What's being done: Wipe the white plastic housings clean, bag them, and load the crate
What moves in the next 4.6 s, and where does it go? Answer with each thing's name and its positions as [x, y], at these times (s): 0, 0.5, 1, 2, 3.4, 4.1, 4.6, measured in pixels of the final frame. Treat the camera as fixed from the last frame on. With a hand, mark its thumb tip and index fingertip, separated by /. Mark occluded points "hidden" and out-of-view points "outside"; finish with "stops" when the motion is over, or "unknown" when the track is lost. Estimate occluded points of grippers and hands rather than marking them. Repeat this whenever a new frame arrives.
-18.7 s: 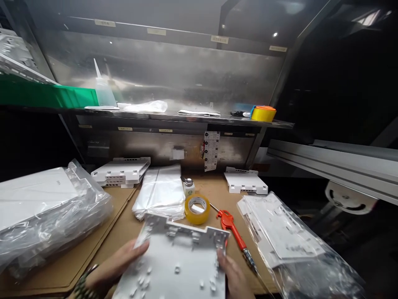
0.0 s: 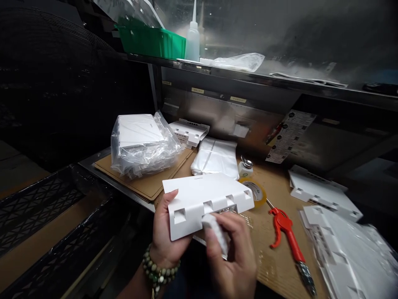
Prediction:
white plastic housing: [205, 200] [201, 197] [204, 199] [211, 212] [227, 208] [211, 191] [208, 195]
small white wiping cloth: [215, 232] [189, 241] [188, 246] [281, 224] [320, 243] [247, 224] [203, 234]
left hand: [179, 191]/[190, 184] [185, 195]/[197, 188] [186, 196]/[198, 188] unknown
right hand: [212, 230]/[214, 218] [183, 240]/[185, 232] [184, 237]/[185, 231] [284, 224]/[269, 217] [318, 244]/[317, 228] [239, 227]/[242, 213] [200, 238]/[198, 227]

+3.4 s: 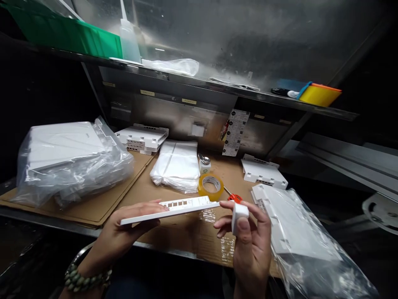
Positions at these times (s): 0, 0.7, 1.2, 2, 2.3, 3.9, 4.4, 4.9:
white plastic housing: [171, 210] [165, 196] [160, 201] [150, 205] [150, 204] hidden [167, 219] [237, 221]
small white wiping cloth: [239, 218] [192, 220] [141, 247] [207, 210] [204, 212] [203, 184] [213, 185] hidden
left hand: [162, 221]/[156, 210] [146, 194]/[158, 188] [143, 193]/[151, 180] [113, 199]/[136, 182] [117, 199]/[142, 190] unknown
right hand: [241, 219]/[240, 206] [187, 224]/[191, 210] [143, 252]/[138, 240] [214, 214]/[210, 206] [213, 215]/[210, 207] [207, 185]/[203, 179] [217, 199]/[204, 195] [269, 233]/[253, 225]

